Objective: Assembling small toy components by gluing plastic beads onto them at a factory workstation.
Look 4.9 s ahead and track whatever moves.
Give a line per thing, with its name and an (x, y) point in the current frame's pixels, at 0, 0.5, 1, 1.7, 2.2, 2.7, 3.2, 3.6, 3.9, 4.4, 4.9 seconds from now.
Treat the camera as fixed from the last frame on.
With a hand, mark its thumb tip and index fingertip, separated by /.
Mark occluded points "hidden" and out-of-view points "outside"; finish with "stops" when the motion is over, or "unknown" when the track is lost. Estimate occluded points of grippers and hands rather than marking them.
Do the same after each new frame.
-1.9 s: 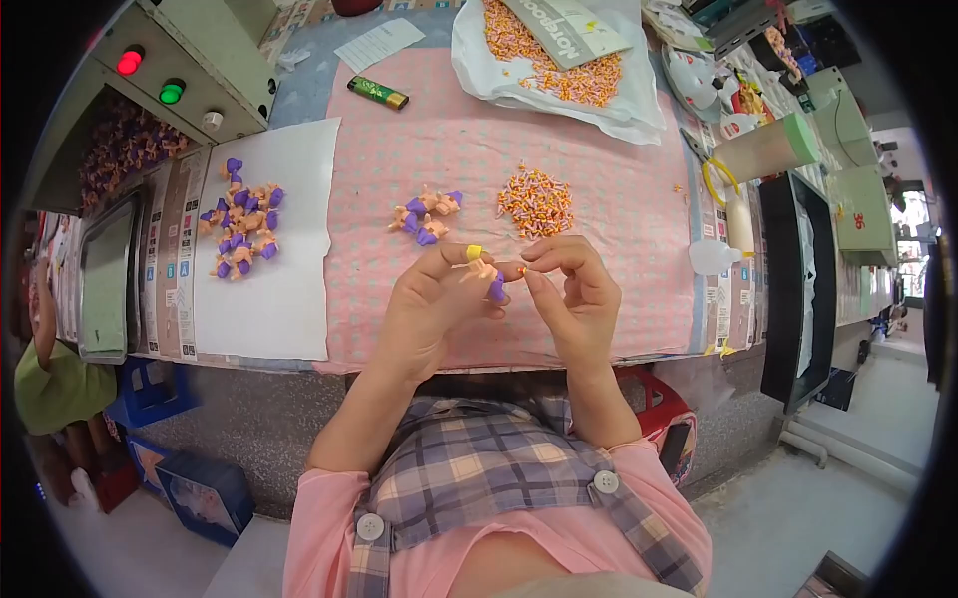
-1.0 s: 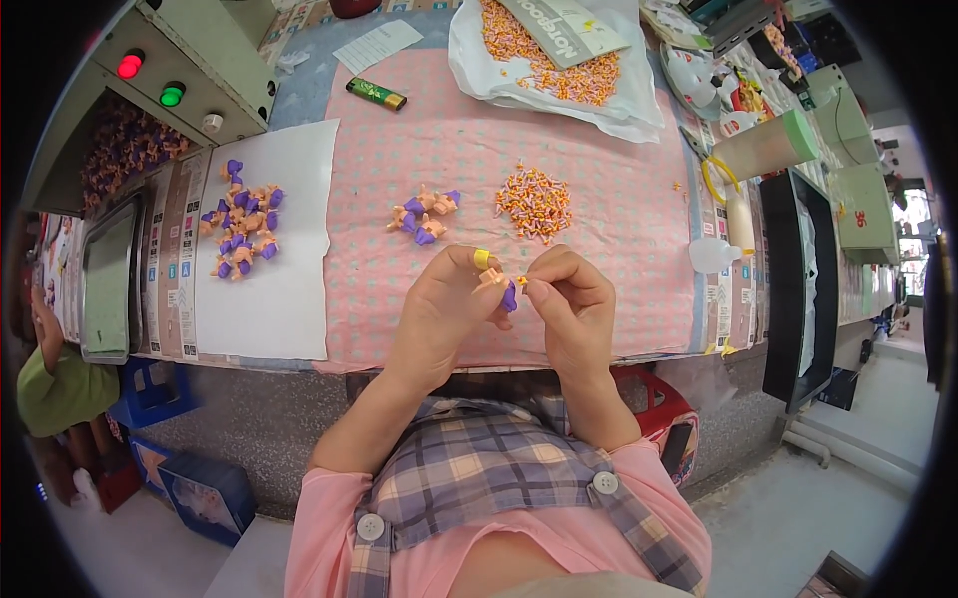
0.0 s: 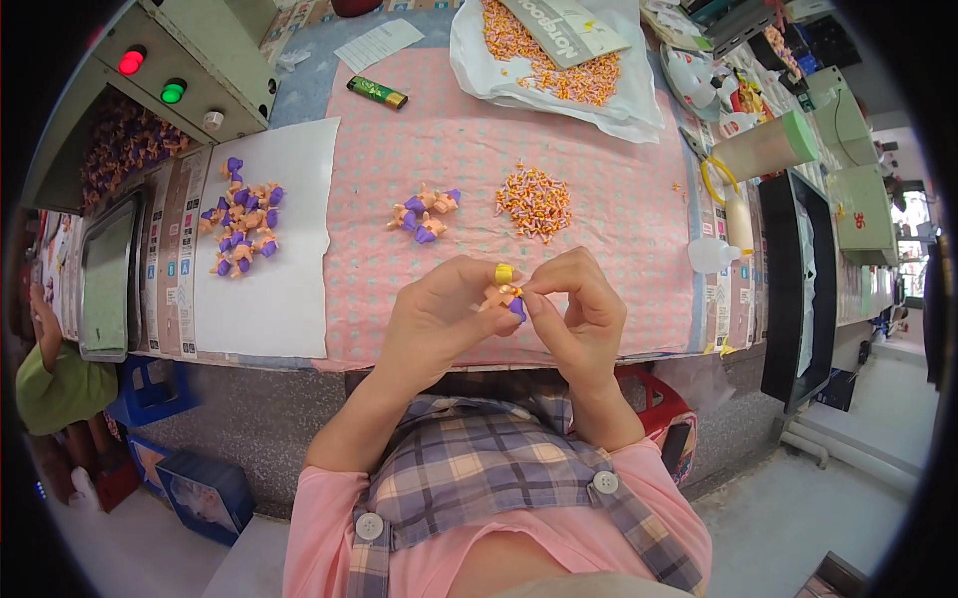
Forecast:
small doll with purple hair: (506, 300) (509, 320) (506, 329) (502, 329) (501, 326) (503, 326) (502, 325) (500, 322) (500, 323) (502, 320) (508, 312)
tiny pink and yellow bead: (518, 292) (518, 305) (516, 313) (513, 314) (515, 313) (513, 312) (512, 310) (510, 307) (513, 308) (517, 309) (512, 319)
left hand: (516, 316)/(510, 271) (510, 340)/(508, 295) (510, 352)/(500, 303) (506, 353)/(493, 302) (506, 349)/(494, 302) (510, 348)/(495, 303) (507, 345)/(492, 301) (504, 345)/(489, 297) (505, 346)/(493, 296) (506, 336)/(496, 295) (489, 304)/(502, 294)
right hand: (533, 295)/(537, 292) (538, 309)/(542, 306) (534, 318)/(536, 312) (534, 318)/(534, 309) (534, 320)/(536, 310) (535, 321)/(534, 312) (537, 322)/(534, 313) (536, 323)/(531, 313) (537, 322)/(532, 312) (535, 323)/(540, 307) (516, 325)/(530, 288)

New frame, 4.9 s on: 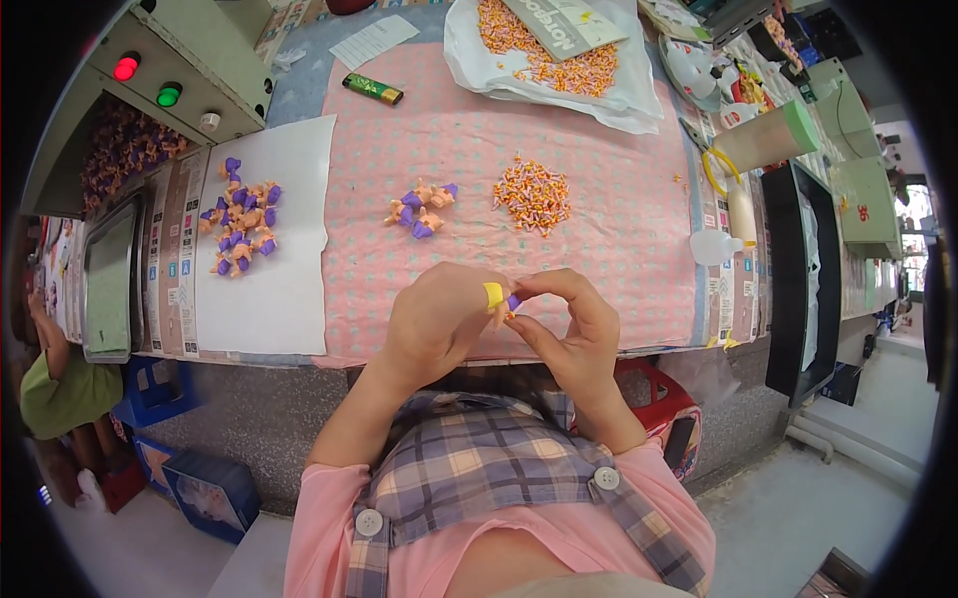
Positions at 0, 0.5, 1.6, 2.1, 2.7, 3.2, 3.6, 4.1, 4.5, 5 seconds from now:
small doll with purple hair: (506, 306) (511, 310) (511, 308) (503, 291) (486, 273) (363, 230) (278, 205) stops
small doll with purple hair: (401, 214) (401, 214) (401, 214) (401, 214) (401, 214) (401, 214) (405, 210) (430, 226) (498, 263) (473, 262)
glue bottle with yellow nozzle: (713, 247) (713, 247) (713, 247) (713, 247) (713, 247) (713, 247) (713, 247) (715, 250) (625, 247) (625, 262)
tiny pink and yellow bead: (510, 314) (514, 317) (512, 315) (506, 301) (497, 285) hidden hidden hidden hidden hidden
left hand: (487, 299)/(499, 289) (499, 314)/(509, 296) (504, 315)/(516, 289) (493, 305)/(503, 271) (486, 281)/(491, 240) (295, 203)/(293, 179) (413, 220)/(403, 202) (429, 237)/(430, 212) (495, 260)/(502, 238) (475, 256)/(488, 225)
right hand: (515, 320)/(528, 282) (520, 321)/(535, 292) (531, 316)/(535, 303) (522, 304)/(525, 286) (508, 287)/(504, 253) (559, 250)/(559, 219) (649, 246)/(655, 226) (704, 251)/(728, 242) (625, 263)/(609, 223) (643, 289)/(648, 238)

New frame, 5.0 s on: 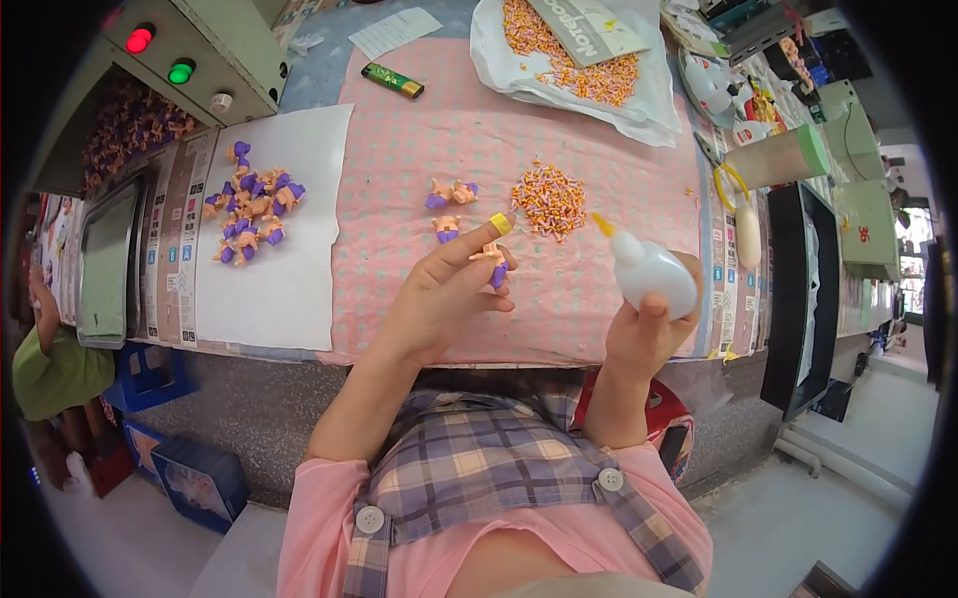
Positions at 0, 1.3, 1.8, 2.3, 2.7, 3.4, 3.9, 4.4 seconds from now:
small doll with purple hair: (493, 263) (503, 275) (503, 273) (504, 275) (505, 276) (436, 229) (432, 232) (479, 252)
glue bottle with yellow nozzle: (651, 275) (633, 314) (646, 320) (639, 318) (636, 316) (729, 269) stops
left hand: (494, 257)/(507, 227) (502, 269)/(520, 253) (503, 268)/(517, 252) unknown
right hand: (661, 301)/(665, 251) (632, 340)/(647, 293) (653, 352)/(661, 297) (642, 348)/(658, 303) (647, 344)/(663, 299) (718, 263)/(738, 255) (586, 239)/(590, 236) (573, 254)/(572, 242)

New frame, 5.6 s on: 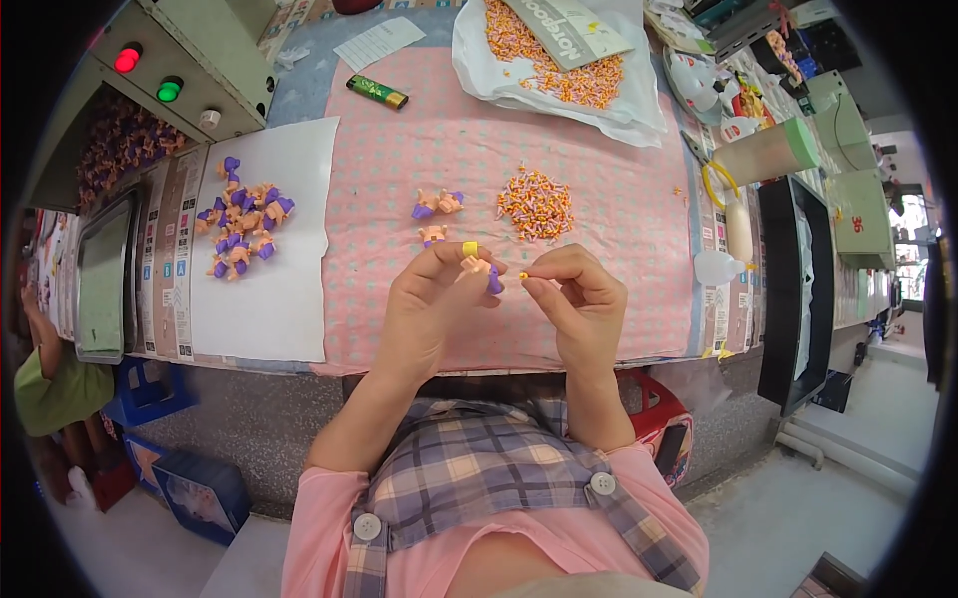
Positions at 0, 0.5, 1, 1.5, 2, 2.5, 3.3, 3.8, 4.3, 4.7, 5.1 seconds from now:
small doll with purple hair: (484, 272) (490, 277) (497, 292) (497, 306) (498, 306) (503, 304) (509, 310) (508, 308) (506, 305) (511, 313) (447, 266)
tiny pink and yellow bead: (522, 275) (507, 273) (508, 280) (507, 292) (506, 295) (507, 307) (507, 319) (508, 315) (505, 312) (508, 323) hidden
left hand: (481, 272)/(485, 255) (499, 286)/(493, 255) (503, 305)/(492, 264) (510, 325)/(495, 279) (507, 323)/(501, 286) (495, 304)/(504, 283) (498, 319)/(518, 289) (500, 317)/(517, 287) (497, 311)/(515, 282) (500, 318)/(520, 285) (435, 280)/(441, 249)
right hand: (528, 282)/(533, 271) (518, 279)/(522, 271) (523, 285)/(524, 277) (525, 300)/(527, 289) (528, 303)/(526, 295) (524, 308)/(529, 299) (527, 319)/(536, 309) (527, 315)/(533, 308) (524, 314)/(533, 306) (528, 321)/(536, 310) (634, 275)/(631, 275)

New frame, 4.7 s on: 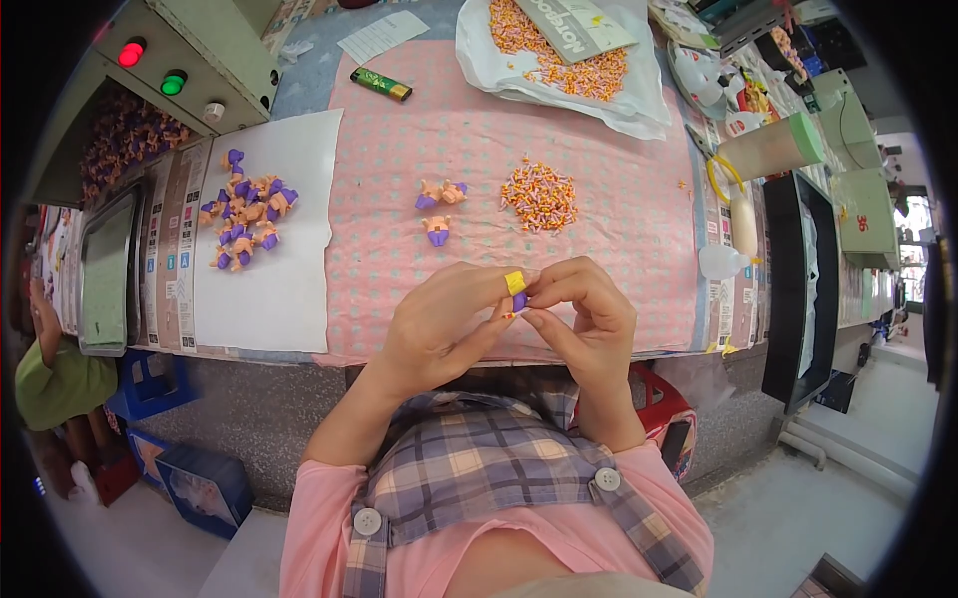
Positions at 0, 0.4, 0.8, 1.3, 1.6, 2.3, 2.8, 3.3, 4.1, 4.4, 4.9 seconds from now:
small doll with purple hair: (513, 303) (450, 256) (367, 234) (286, 216) stops
small doll with purple hair: (428, 196) (428, 196) (428, 196) (404, 186) (471, 234) (490, 265) (495, 269) stops
glue bottle with yellow nozzle: (721, 262) (721, 262) (721, 262) (732, 263) (661, 241) (638, 308) (621, 308) (629, 310) (639, 312) (631, 310) (623, 309)
left hand: (503, 309)/(523, 275) (437, 271)/(443, 239) (364, 199)/(357, 175) (425, 195)/(417, 171) (487, 239)/(492, 210) (491, 257)/(510, 237) (498, 262)/(514, 243) (495, 263)/(514, 243) (497, 263)/(512, 244) stops
right hand: (530, 312)/(539, 300) (638, 267)/(635, 267) (751, 269)/(762, 268) (719, 251)/(731, 244) (665, 255)/(670, 220) (668, 347)/(669, 285) (641, 344)/(653, 285) unknown

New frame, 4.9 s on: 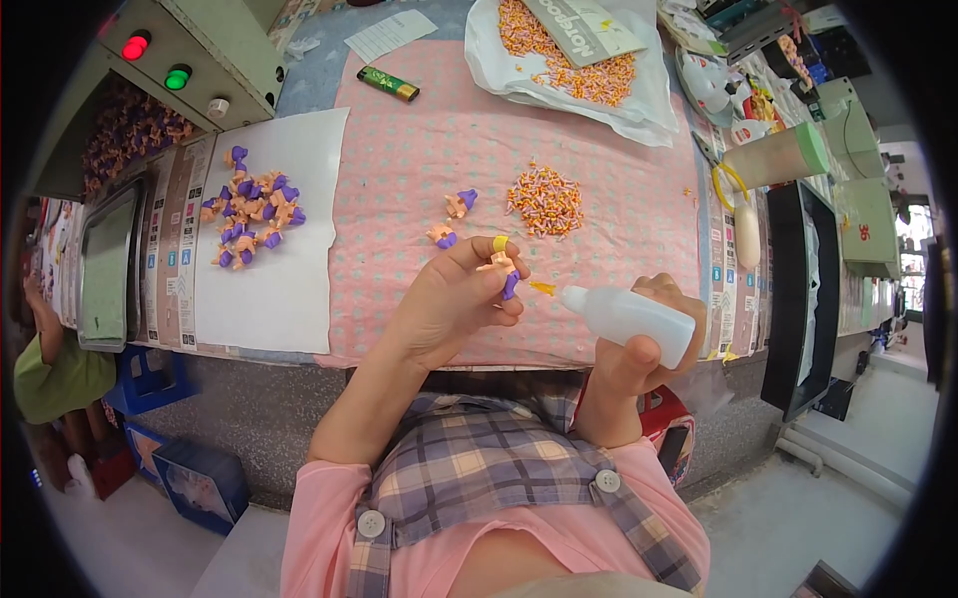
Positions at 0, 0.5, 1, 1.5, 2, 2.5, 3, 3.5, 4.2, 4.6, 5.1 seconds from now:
small doll with purple hair: (506, 272) (438, 240) (443, 231) (432, 232) (443, 235) (479, 252) (484, 254) (500, 269) (500, 268) (504, 272) (508, 275)
glue bottle with yellow nozzle: (632, 320) (738, 251) (726, 259) stops
tiny pink and yellow bead: hidden hidden hidden hidden hidden hidden (559, 253) (541, 262) (550, 265) (527, 274) (525, 275)
left hand: (504, 268)/(513, 252) (434, 242)/(441, 212) (429, 231)/(443, 204) (422, 232)/(438, 207) (434, 232)/(449, 210) (479, 253)/(487, 235) (486, 252)/(492, 235) (500, 272)/(505, 251) (501, 270)/(504, 246) (511, 288)/(505, 257) (518, 294)/(507, 264)
right hand: (639, 352)/(656, 293) (733, 249)/(747, 242) (673, 243)/(682, 226) (576, 239)/(573, 229) (546, 240)/(550, 231) (553, 235)/(556, 226) (565, 242)/(566, 235) (551, 269)/(550, 251) (553, 273)/(559, 267) (544, 279)/(550, 272) (547, 280)/(551, 275)

